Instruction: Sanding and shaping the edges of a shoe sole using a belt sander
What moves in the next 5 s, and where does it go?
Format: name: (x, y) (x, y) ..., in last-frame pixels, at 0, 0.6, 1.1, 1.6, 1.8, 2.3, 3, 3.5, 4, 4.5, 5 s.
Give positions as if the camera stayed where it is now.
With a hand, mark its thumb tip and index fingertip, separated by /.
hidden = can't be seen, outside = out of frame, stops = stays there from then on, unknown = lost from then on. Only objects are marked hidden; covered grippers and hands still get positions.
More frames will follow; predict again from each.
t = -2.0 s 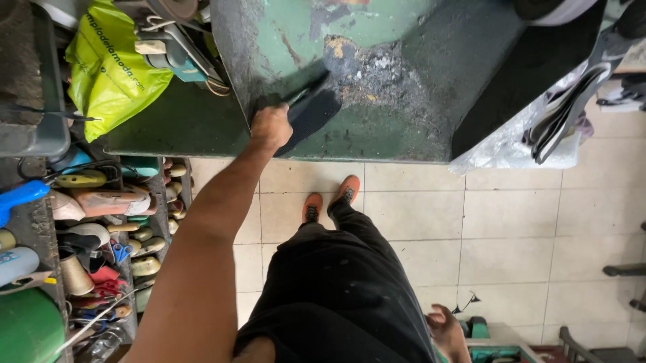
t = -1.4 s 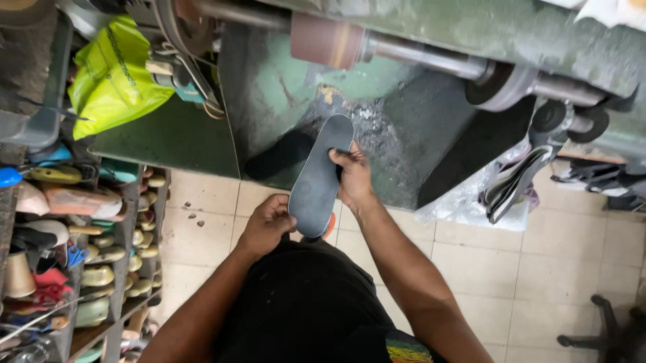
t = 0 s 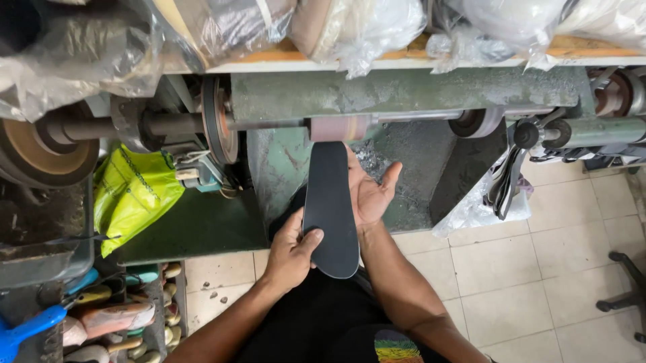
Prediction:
black shoe sole: (330, 207) (330, 169) (337, 204) (342, 179) (341, 200) (333, 191) (343, 223) (340, 189) (347, 189) (345, 198) (337, 195)
left hand: (320, 231)/(316, 204) (320, 183)/(317, 166) (330, 227)/(326, 204) (332, 192)/(330, 171) (331, 224)/(327, 197) (326, 212)/(323, 186) (330, 232)/(321, 212) (266, 147)/(332, 129) (267, 160)/(329, 138) (264, 160)/(328, 136) (261, 159)/(320, 136)
right hand: (402, 164)/(342, 143) (389, 146)/(354, 138) (404, 165)/(345, 140) (406, 143)/(355, 121) (406, 169)/(353, 142) (398, 147)/(337, 124) (340, 218)/(344, 192) (335, 193)/(339, 168) (355, 204)/(355, 182) (352, 214)/(352, 190) (345, 210)/(343, 181)

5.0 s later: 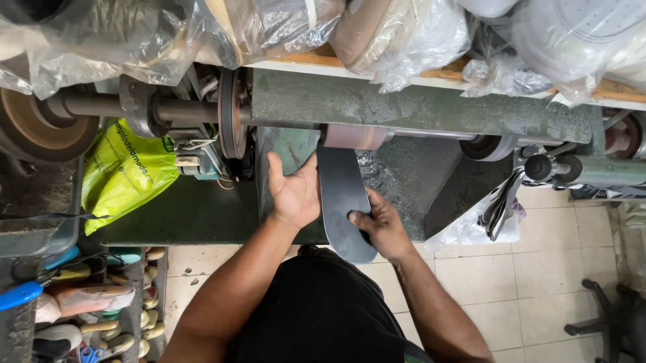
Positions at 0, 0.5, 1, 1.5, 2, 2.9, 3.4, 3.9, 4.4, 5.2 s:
black shoe sole: (342, 198) (338, 178) (350, 198) (351, 164) (334, 208) (335, 159) (337, 197) (341, 166) (350, 178) (338, 180)
left hand: (269, 153)/(331, 135) (274, 145)/(326, 130) (276, 151)/(344, 136) (293, 141)/(346, 127) (320, 222)/(317, 200) (314, 148)/(308, 134) (317, 216)/(312, 190) (324, 164)/(317, 152) (344, 192)/(351, 145) (336, 203)/(324, 179)
right hand: (348, 214)/(349, 183) (339, 186)/(341, 159) (352, 221)/(356, 190) (357, 158)/(359, 144) (376, 187)/(342, 170) (403, 146)/(352, 122) (412, 173)/(358, 147) (369, 165)/(345, 136) (353, 187)/(361, 155) (356, 188)/(352, 150)

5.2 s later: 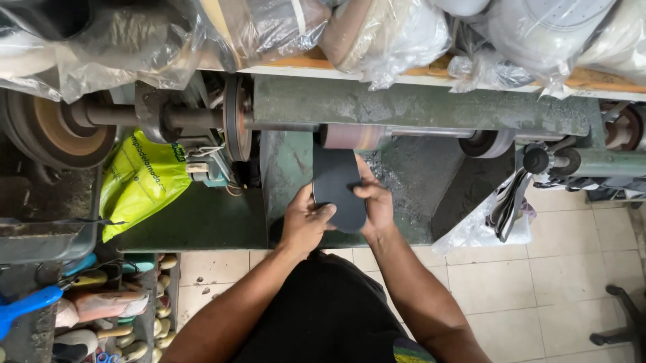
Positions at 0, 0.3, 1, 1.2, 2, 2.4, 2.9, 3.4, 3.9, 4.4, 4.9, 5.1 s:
black shoe sole: (336, 180) (333, 160) (348, 176) (357, 163) (335, 162) (342, 172) (349, 212) (340, 167) (339, 190) (340, 188) (332, 184) (335, 206)
left hand: (335, 203)/(323, 180) (325, 166)/(313, 153) (337, 191)/(341, 150) (353, 185)/(358, 143) (330, 179)/(328, 154) (323, 164)/(324, 143) (329, 241)/(332, 223) (335, 171)/(322, 155) (335, 207)/(319, 183) (343, 204)/(326, 180) (329, 196)/(318, 174) (329, 228)/(319, 199)
right hand: (353, 187)/(349, 151) (368, 169)/(349, 145) (351, 203)/(366, 168) (361, 182)/(375, 152) (337, 187)/(341, 156) (350, 204)/(349, 174) (376, 168)/(370, 159) (393, 136)/(363, 110) (406, 164)/(359, 136) (401, 155)/(355, 131) (396, 155)/(347, 127) (409, 179)/(358, 152)

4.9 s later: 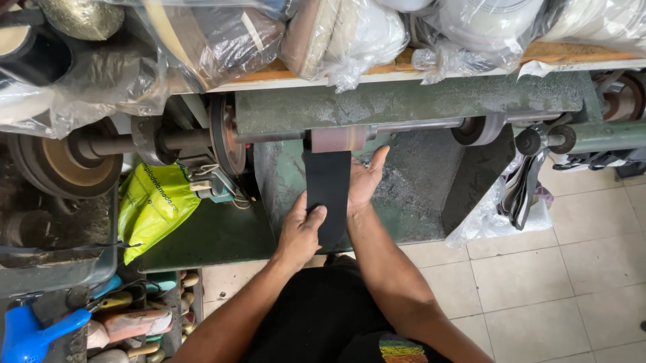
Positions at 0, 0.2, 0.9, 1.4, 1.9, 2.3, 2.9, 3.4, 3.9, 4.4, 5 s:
black shoe sole: (327, 192) (332, 213) (341, 174) (344, 174) (343, 167) (346, 189) (337, 183) (342, 198) (348, 207) (349, 227) (346, 210)
left hand: (325, 204)/(313, 183) (328, 235)/(317, 208) (334, 180)/(328, 163) (341, 184)/(335, 173) (338, 174)/(331, 163) (342, 214)/(338, 198) (334, 209)/(332, 196) (272, 155)/(323, 133) (267, 165)/(328, 138) (265, 185)/(325, 157) (269, 168)/(328, 144)
right hand: (386, 156)/(335, 135) (402, 178)/(347, 158) (385, 141)/(361, 121) (406, 155)/(356, 131) (402, 147)/(360, 123) (412, 171)/(358, 148) (366, 178)/(345, 155) (350, 191)/(354, 168) (353, 205)/(360, 182) (354, 224)/(363, 197) (348, 210)/(356, 185)

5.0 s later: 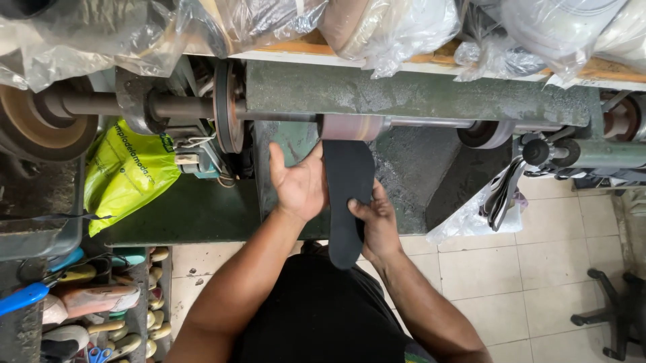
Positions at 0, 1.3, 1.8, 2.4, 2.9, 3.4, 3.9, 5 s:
black shoe sole: (348, 200) (317, 182) (320, 190) (332, 182) (332, 191) (333, 195) (326, 181) (345, 206)
left hand: (273, 148)/(336, 129) (307, 186)/(300, 162) (308, 191)/(302, 167) (328, 178)/(322, 158) (327, 190)/(318, 167) (329, 197)/(324, 175) (322, 181)/(317, 164) (338, 195)/(332, 172)
right hand: (349, 200)/(359, 175) (331, 182)/(332, 148) (379, 159)/(342, 134) (403, 151)/(351, 119) (408, 156)/(354, 130) (409, 166)/(354, 141) (399, 163)/(342, 139) (348, 199)/(360, 159)

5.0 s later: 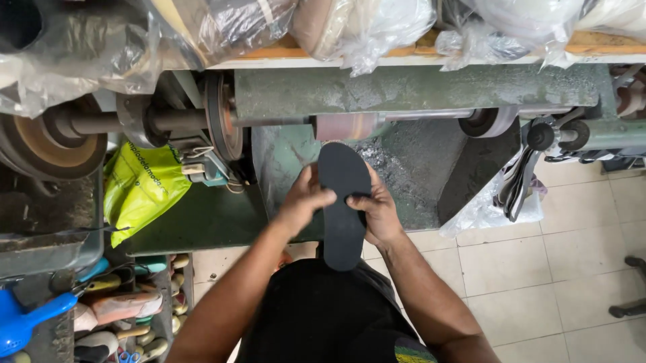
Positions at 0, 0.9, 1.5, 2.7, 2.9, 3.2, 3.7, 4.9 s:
black shoe sole: (343, 206) (346, 176) (331, 196) (340, 187) (344, 167) (340, 155) (342, 182) (346, 201)
left hand: (334, 195)/(328, 172) (330, 169)/(346, 133) (327, 189)/(327, 138) (329, 181)/(332, 134) (333, 185)/(341, 138) (334, 177)/(341, 141) (331, 170)/(323, 156) (332, 196)/(332, 143)
right hand: (346, 198)/(356, 157) (355, 153)/(361, 137) (336, 185)/(349, 158) (338, 198)/(347, 169) (353, 160)/(351, 146) (358, 138)/(356, 134) (370, 220)/(388, 184) (359, 240)/(360, 204)

